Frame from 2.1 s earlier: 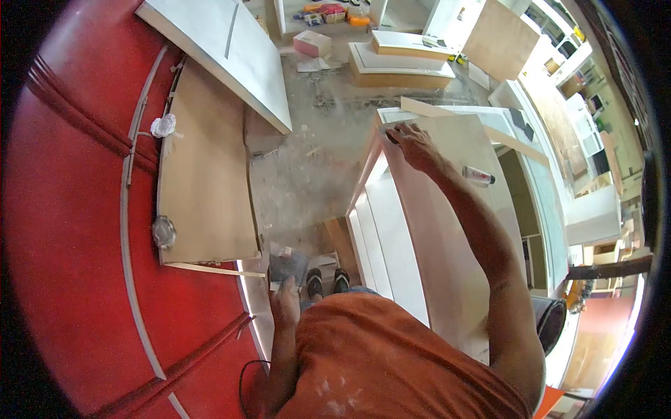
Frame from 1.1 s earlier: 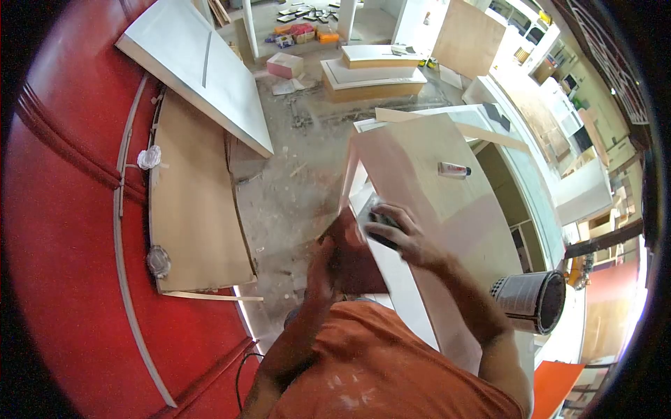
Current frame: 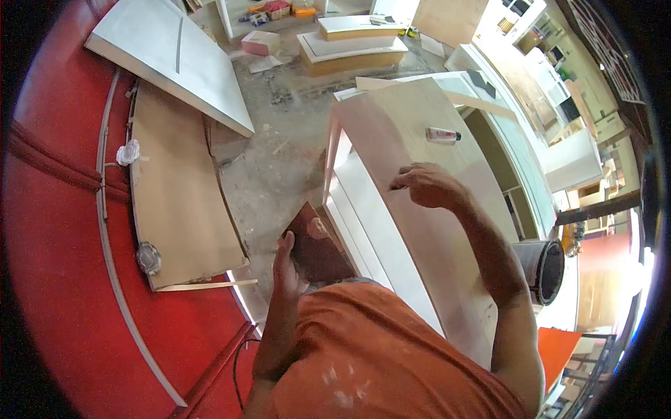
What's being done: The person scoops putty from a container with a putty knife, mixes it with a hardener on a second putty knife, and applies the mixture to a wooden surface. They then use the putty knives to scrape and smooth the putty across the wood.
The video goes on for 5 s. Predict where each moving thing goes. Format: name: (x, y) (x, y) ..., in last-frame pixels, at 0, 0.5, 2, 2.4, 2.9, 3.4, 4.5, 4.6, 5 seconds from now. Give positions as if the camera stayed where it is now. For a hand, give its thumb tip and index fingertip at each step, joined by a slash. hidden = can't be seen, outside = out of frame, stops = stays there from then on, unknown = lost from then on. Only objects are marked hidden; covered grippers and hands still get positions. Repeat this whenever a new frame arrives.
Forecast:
wide steel putty blade: (316, 247) (341, 261) (350, 254) (343, 254) (370, 245) (396, 235) (371, 260) (368, 239) (386, 213)
wide steel putty blade: (398, 186) (357, 199) (394, 214) (406, 208) (449, 226) (432, 287) (445, 240) (437, 257) (437, 253)
left hand: (287, 234)/(302, 222) (305, 245)/(323, 223) (327, 233)/(344, 220) (306, 239)/(322, 222) (386, 269)/(382, 247) (399, 252)/(402, 241) (346, 251)/(359, 236) (353, 248)/(359, 222) (382, 238)/(402, 219)
right hand: (415, 184)/(390, 174) (375, 217)/(353, 205) (408, 252)/(391, 230) (407, 237)/(401, 215) (462, 230)/(449, 231) (424, 315)/(431, 292) (455, 251)/(446, 246) (456, 262)/(444, 256) (461, 245)/(439, 238)

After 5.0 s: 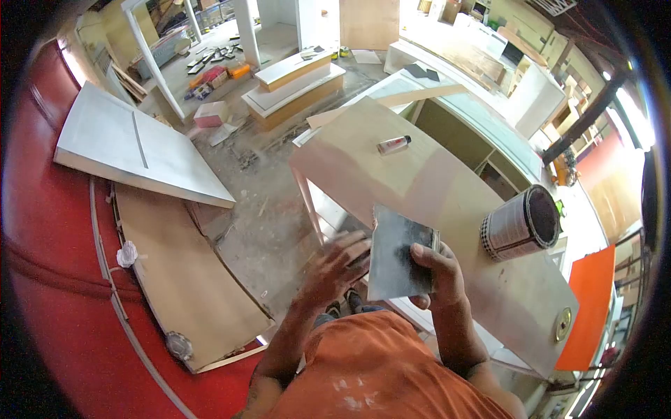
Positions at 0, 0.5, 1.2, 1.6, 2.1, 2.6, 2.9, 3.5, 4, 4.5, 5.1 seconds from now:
wide steel putty blade: (351, 239) (344, 215) (299, 286) (296, 299) (303, 305) (294, 317) (292, 318) (291, 318) (307, 269) (349, 212) (332, 223)
wide steel putty blade: (402, 255) (398, 234) (378, 106) (382, 113) (377, 111) (384, 108) (377, 109) (378, 106) (376, 110) (367, 91) (365, 186)
left hand: (357, 259)/(365, 239) (352, 243)/(359, 225) (293, 294)/(290, 289) (291, 306)/(292, 307) (291, 309)/(291, 310) (281, 328)/(284, 322) (279, 327)/(276, 323) (279, 327)/(279, 323) (293, 270)/(293, 270) (316, 207)/(333, 193) (311, 224)/(310, 205)
right hand: (417, 241)/(400, 242) (415, 223)/(397, 220) (388, 106)/(378, 106) (391, 108)/(383, 110) (383, 103)/(375, 107) (389, 104)/(379, 107) (390, 104)/(377, 105) (382, 101)/(374, 102) (388, 107)/(380, 112) (380, 103)/(366, 93) (383, 203)/(370, 207)

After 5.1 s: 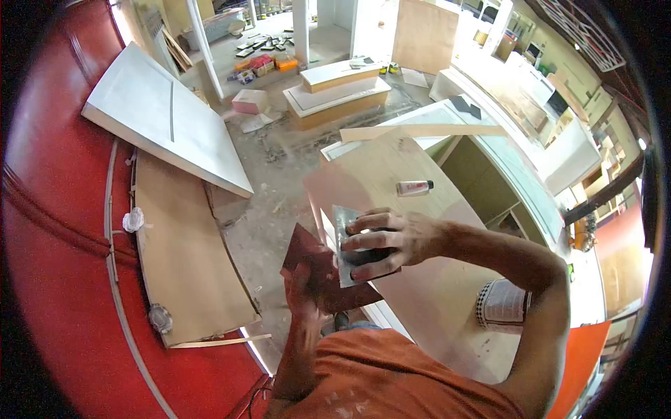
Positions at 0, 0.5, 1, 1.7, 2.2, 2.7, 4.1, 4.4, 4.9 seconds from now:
wide steel putty blade: (320, 270) (304, 304) (294, 316) (289, 326) (303, 314) (315, 333) (224, 333) (227, 344) (253, 351)
wide steel putty blade: (360, 246) (406, 139) (403, 153) (405, 144) (421, 132) (332, 290) (261, 349) (245, 343) (242, 317)
left hand: (297, 267)/(304, 245) (282, 302)/(284, 286) (278, 314)/(280, 302) (270, 326)/(275, 316) (283, 310)/(291, 297) (297, 316)/(310, 302) (204, 337)/(219, 331) (218, 350)/(228, 349) (235, 351)/(245, 341)
right hand: (375, 266)/(356, 273) (409, 138)/(398, 136) (413, 148)/(404, 147) (409, 138)/(409, 138) (426, 139)/(421, 138) (333, 317)/(324, 296) (265, 356)/(267, 350) (247, 348)/(248, 345) (248, 337)/(256, 335)

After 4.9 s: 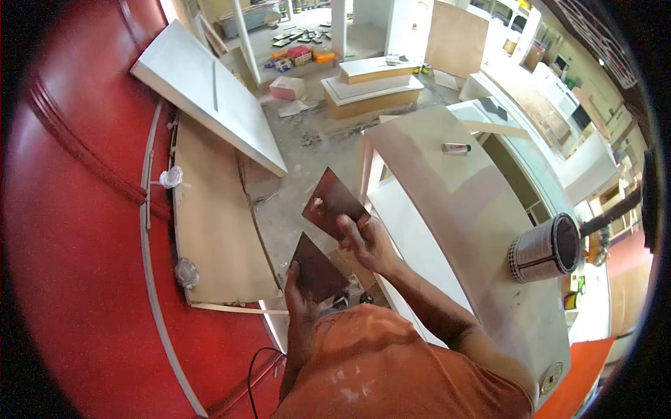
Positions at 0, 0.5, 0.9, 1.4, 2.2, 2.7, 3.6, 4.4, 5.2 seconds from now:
wide steel putty blade: (317, 268) (291, 258) (267, 261) (353, 265) (331, 244) (340, 251) (360, 278) (332, 253) (336, 256)
wide steel putty blade: (333, 204) (310, 238) (333, 247) (381, 216) (397, 246) (382, 249) (411, 221) hidden (354, 246)
left hand: (299, 266)/(310, 259) (268, 273)/(277, 260) (256, 268)/(261, 255) (339, 255)/(335, 244) (341, 256)/(351, 255) (335, 244)/(355, 246) (359, 274)/(363, 265) (308, 241)/(318, 233) (316, 241)/(326, 236)
right hand: (339, 221)/(339, 229) (329, 258)/(315, 243) (341, 249)/(337, 252) (380, 229)/(371, 237) (402, 254)/(393, 254) (380, 270)/(383, 270) (424, 224)/(413, 236) (340, 266)/(338, 251) (357, 251)/(353, 240)

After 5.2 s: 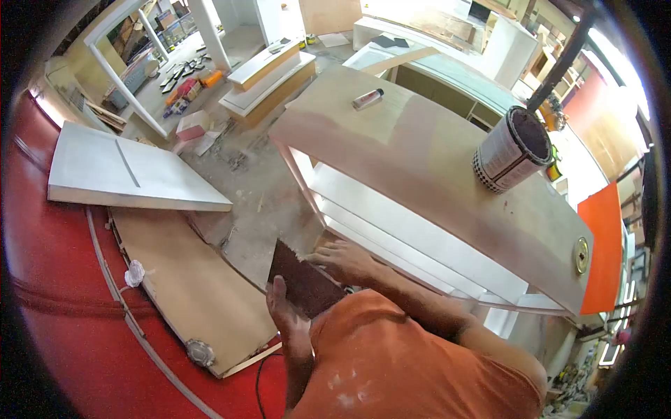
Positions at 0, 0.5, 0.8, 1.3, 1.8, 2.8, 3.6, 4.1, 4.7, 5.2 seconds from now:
wide steel putty blade: (301, 280) (320, 295) (308, 268) (334, 262) (292, 260) (292, 279) (316, 278) (289, 268) (307, 277) (281, 269)
wide steel putty blade: (312, 259) (341, 219) (334, 251) (364, 274) (393, 234) (347, 263) (313, 228) (334, 289) (371, 187) (342, 231)
left hand: (272, 277)/(280, 265) (292, 284)/(293, 271) (287, 267)/(292, 253) (317, 271)/(336, 270) (293, 262)/(275, 257) (262, 290)/(272, 279) (307, 288)/(308, 293) (258, 279)/(272, 270) (287, 279)/(295, 278) (266, 284)/(273, 285)
right hand: (318, 262)/(308, 254) (346, 222)/(338, 226) (340, 263)/(334, 246) (380, 266)/(375, 262) (403, 240)/(405, 253) (362, 263)/(362, 260) (326, 221)/(330, 233) (337, 282)/(348, 281) (367, 209)/(358, 217) (355, 230)/(359, 243)

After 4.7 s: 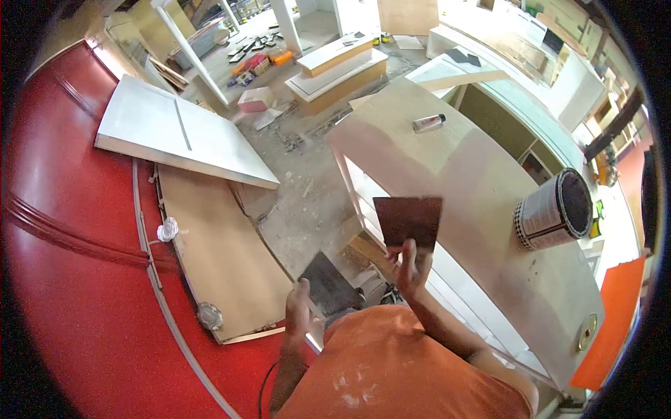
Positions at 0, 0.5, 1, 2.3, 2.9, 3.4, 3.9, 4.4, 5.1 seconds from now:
wide steel putty blade: (328, 285) (306, 271) (290, 294) (443, 250) (436, 243) (439, 244) (437, 243) hidden hidden
wide steel putty blade: (408, 222) (371, 252) (357, 244) (402, 381) (437, 350) (427, 350) (428, 343) (431, 338) (429, 347)
left hand: (309, 282)/(317, 282) (290, 282)/(296, 283) (272, 296)/(282, 291) (450, 237)/(450, 236) (448, 240)/(444, 229) (452, 241)/(448, 228) (450, 241)/(446, 233) (501, 231)/(497, 223) (521, 194)/(526, 178)
right hand: (398, 242)/(388, 246) (384, 255)/(384, 267) (357, 244)/(358, 255) (406, 377)/(398, 378) (439, 352)/(431, 355) (429, 350)/(422, 355) (428, 343)/(421, 348) (428, 341)/(424, 346) (431, 348)/(421, 353)

